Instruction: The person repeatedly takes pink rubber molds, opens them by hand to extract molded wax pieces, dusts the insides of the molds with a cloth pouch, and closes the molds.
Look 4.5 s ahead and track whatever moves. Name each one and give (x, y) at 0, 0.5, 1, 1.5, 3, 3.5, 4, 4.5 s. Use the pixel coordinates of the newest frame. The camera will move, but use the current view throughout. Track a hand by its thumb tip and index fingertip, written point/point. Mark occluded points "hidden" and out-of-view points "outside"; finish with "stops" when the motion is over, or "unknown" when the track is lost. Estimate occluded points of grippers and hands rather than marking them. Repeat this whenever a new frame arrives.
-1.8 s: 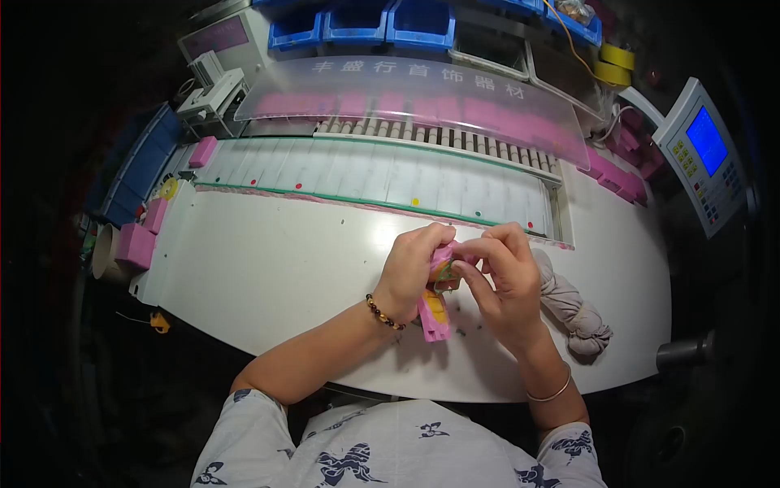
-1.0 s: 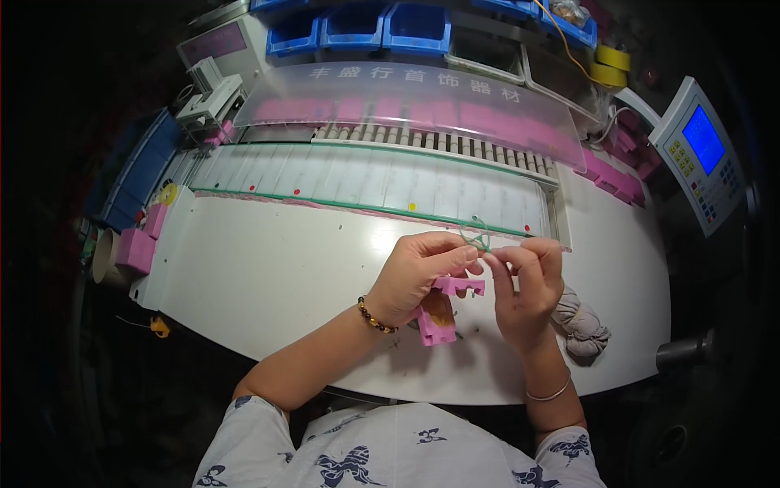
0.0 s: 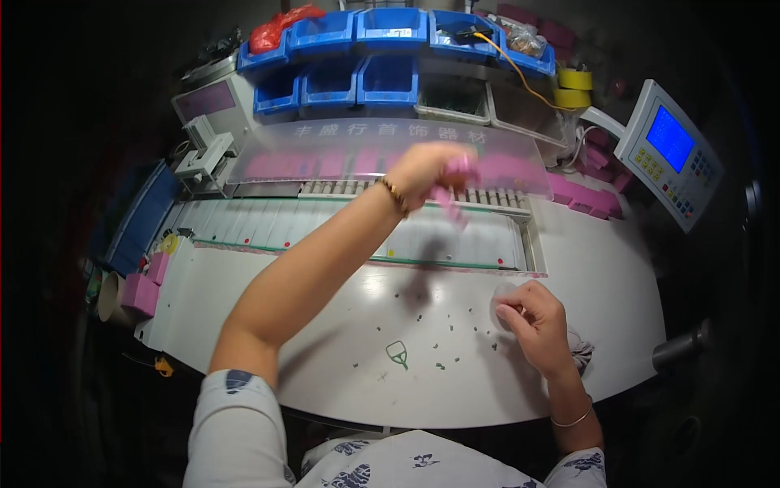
pink rubber mold: (455, 187) (453, 282) (408, 341) (280, 327) (289, 217) (297, 204) stops
pink rubber mold with blue streaks inside: hidden hidden hidden hidden hidden hidden (428, 189) (436, 300)
grey cloth powder pouch: (542, 323) (526, 316) (446, 335) (494, 331) (555, 329) stops
left hand: (467, 174)/(468, 184) (449, 224)/(466, 248) (421, 260)/(448, 260) (373, 227)/(396, 236) (304, 221)/(295, 210) (424, 191)/(410, 167) (434, 205)/(421, 167) (439, 323)/(436, 269)
right hand: (497, 316)/(498, 306) (524, 331)/(511, 291) (477, 346)/(445, 321) (504, 345)/(479, 324) (459, 286)/(461, 261) (459, 295)/(459, 271) (457, 297)/(457, 272) (447, 302)/(443, 286)

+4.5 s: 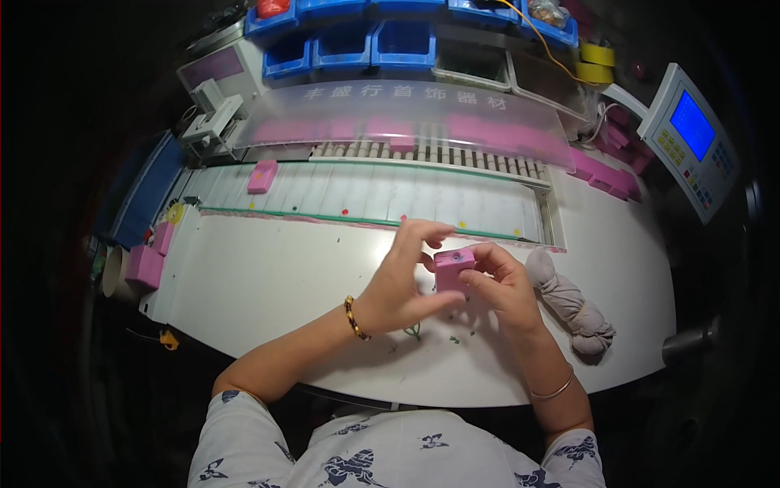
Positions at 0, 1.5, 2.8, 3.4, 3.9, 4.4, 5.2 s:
pink rubber mold with blue streaks inside: (453, 270) (425, 273) (411, 292) (415, 309) (413, 310) (411, 314) (418, 283)
grey cloth powder pouch: (569, 306) (569, 306) (569, 306) (569, 306) (569, 306) (569, 306) (556, 281)
green wax piece: hidden hidden (433, 265) (479, 244) (462, 251) (463, 257) (456, 360)
left hand: (456, 294)/(455, 236) (425, 255)/(423, 256) (429, 223)/(447, 250) (444, 238)/(461, 262) (459, 266)/(461, 270) (454, 273)/(455, 275) (414, 213)/(455, 233)
right hand: (465, 273)/(461, 255) (452, 291)/(443, 294) (446, 269)/(450, 248) (484, 262)/(496, 263) (470, 274)/(478, 272) (467, 280)/(475, 276) (563, 299)/(555, 251)

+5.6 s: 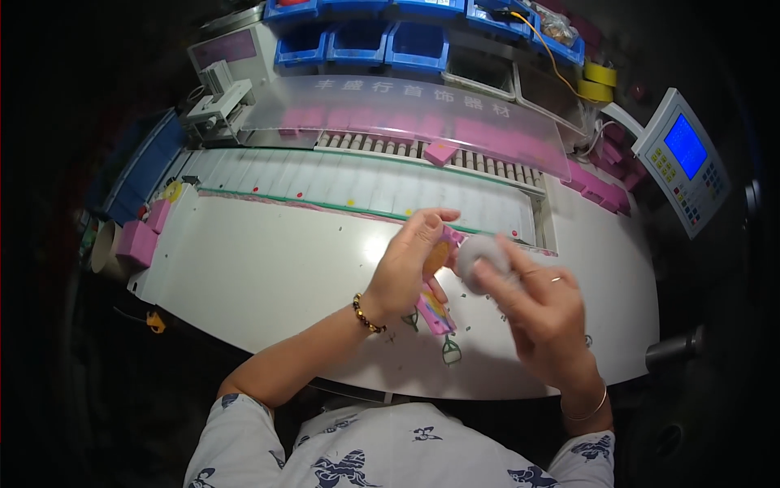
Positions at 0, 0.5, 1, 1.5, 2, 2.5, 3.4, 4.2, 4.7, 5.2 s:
pink rubber mold with blue streaks inside: (436, 278) (389, 225) (445, 263) (399, 214) (206, 158) stops
pink rubber mold: (440, 151) (440, 151) (440, 151) (440, 151) (440, 151) (453, 158) (442, 279) (412, 254) (421, 266) (426, 243)
grey cloth powder pouch: (494, 271) (542, 292) (561, 314) stops
green wax piece: hidden hidden hidden hidden hidden hidden hidden hidden (417, 267) (422, 221)
left hand: (433, 217)/(459, 222) (392, 185)/(409, 199) (455, 270)/(447, 251) (405, 234)/(396, 210) (373, 173)/(354, 150) (446, 170)/(430, 154) (436, 291)/(443, 267) (416, 261)/(412, 263) (406, 253)/(412, 259) (396, 190)/(428, 205)
right hand: (511, 306)/(480, 272) (548, 307)/(527, 280) (463, 284)/(474, 260) (458, 254)/(461, 240) (474, 256)/(474, 237) (476, 258)/(480, 235) (459, 259)/(446, 284) (437, 269)/(423, 277) (453, 287)/(441, 293) (465, 283)/(446, 287)

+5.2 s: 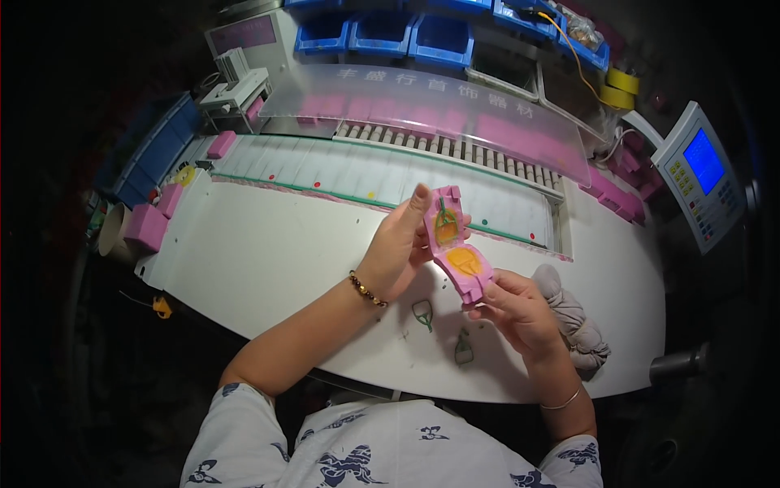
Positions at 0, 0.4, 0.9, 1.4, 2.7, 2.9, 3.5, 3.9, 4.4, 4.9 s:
pink rubber mold: (456, 245) (433, 248) (441, 248) (447, 282) (517, 246) (497, 262) (517, 266) (489, 225) (520, 256) (395, 168)
grey cloth powder pouch: (572, 320) (572, 320) (572, 320) (572, 320) (556, 302) (580, 251) (491, 294) (553, 293) (573, 312) (573, 312)
green wax piece: (445, 220) (434, 232) (474, 242) (482, 231) hidden hidden hidden hidden hidden hidden
left hand: (421, 186)/(450, 204) (425, 190)/(445, 219) (434, 194)/(450, 225) (474, 246)/(481, 257) (502, 194)/(511, 224) (467, 205)/(492, 228) (490, 226)/(504, 208) (461, 199)/(460, 208) (476, 273)/(473, 245) (395, 190)/(384, 171)
right hand: (485, 286)/(465, 288) (455, 278)/(460, 292) (485, 248)/(491, 244) (483, 261)/(490, 257) (553, 318)/(551, 274) (577, 287)/(570, 244) (499, 321)/(472, 289) (557, 308)/(547, 276) (494, 267)/(506, 252) (482, 255)/(487, 235)

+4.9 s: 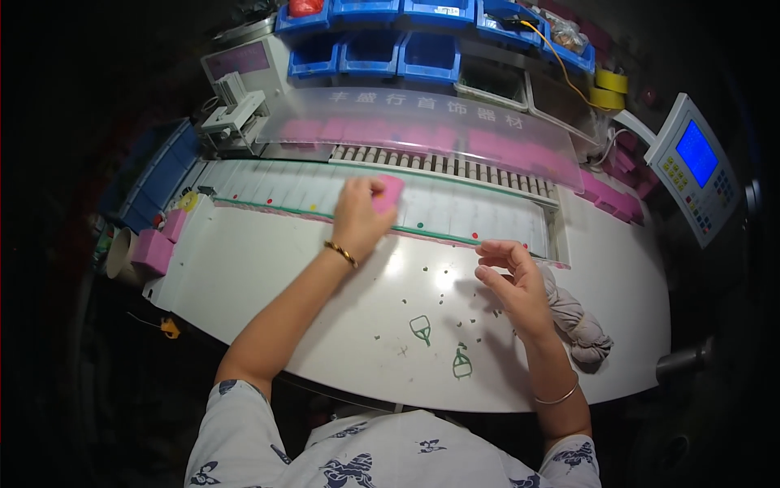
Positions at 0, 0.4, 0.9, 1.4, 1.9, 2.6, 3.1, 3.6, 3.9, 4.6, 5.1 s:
pink rubber mold: (386, 193) (232, 167) stops
pink rubber mold: hidden hidden hidden (460, 194) (464, 272) (460, 288) (451, 281) (457, 292) (460, 275) (444, 279) (442, 288)
green wax piece: hidden hidden hidden hidden hidden hidden hidden (447, 280) (449, 258) (447, 265) (490, 241)
left hand: (394, 210)/(383, 191) (396, 181)/(375, 155) (464, 151)/(451, 139) (455, 209)/(443, 183) (453, 287)/(463, 252) (457, 308)/(447, 288) (446, 267)/(445, 272) (442, 266)/(445, 272) (439, 241)/(450, 254) (442, 222)/(451, 241) (445, 222)/(467, 251)
right hand: (479, 269)/(484, 249) (486, 270)/(488, 252) (484, 276)/(484, 260) (493, 264)/(494, 246) (478, 274)/(475, 259) (483, 280)/(473, 296) (471, 278)/(459, 291) (487, 308)/(479, 314) (495, 303)/(484, 309) (466, 267)/(472, 249) (505, 257)/(513, 256)

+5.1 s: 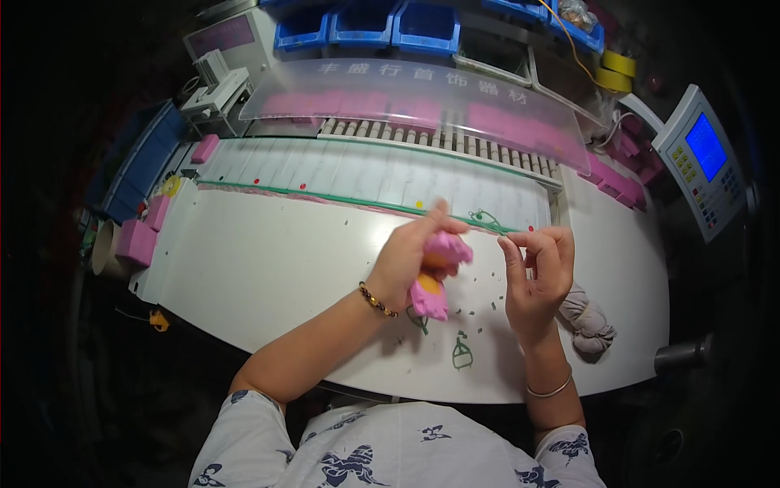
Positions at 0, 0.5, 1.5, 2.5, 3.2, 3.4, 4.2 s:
pink rubber mold: (436, 273) (442, 289) (515, 245) (448, 221) (495, 279) (485, 265) (307, 156)
grey cloth powder pouch: (584, 317) (584, 317) (560, 290) (557, 293) (594, 309) stops
left hand: (439, 201)/(463, 233) (470, 246)/(468, 249) (502, 182)/(512, 214) (423, 167)/(448, 185) (474, 270)/(468, 249) (467, 263)/(464, 238) (320, 165)/(303, 155)
right hand: (505, 240)/(515, 240) (483, 258)/(487, 263) (552, 310)/(546, 268) (557, 306)/(538, 279) (483, 284)/(493, 257) (484, 265)/(492, 246) (498, 246)/(493, 232)

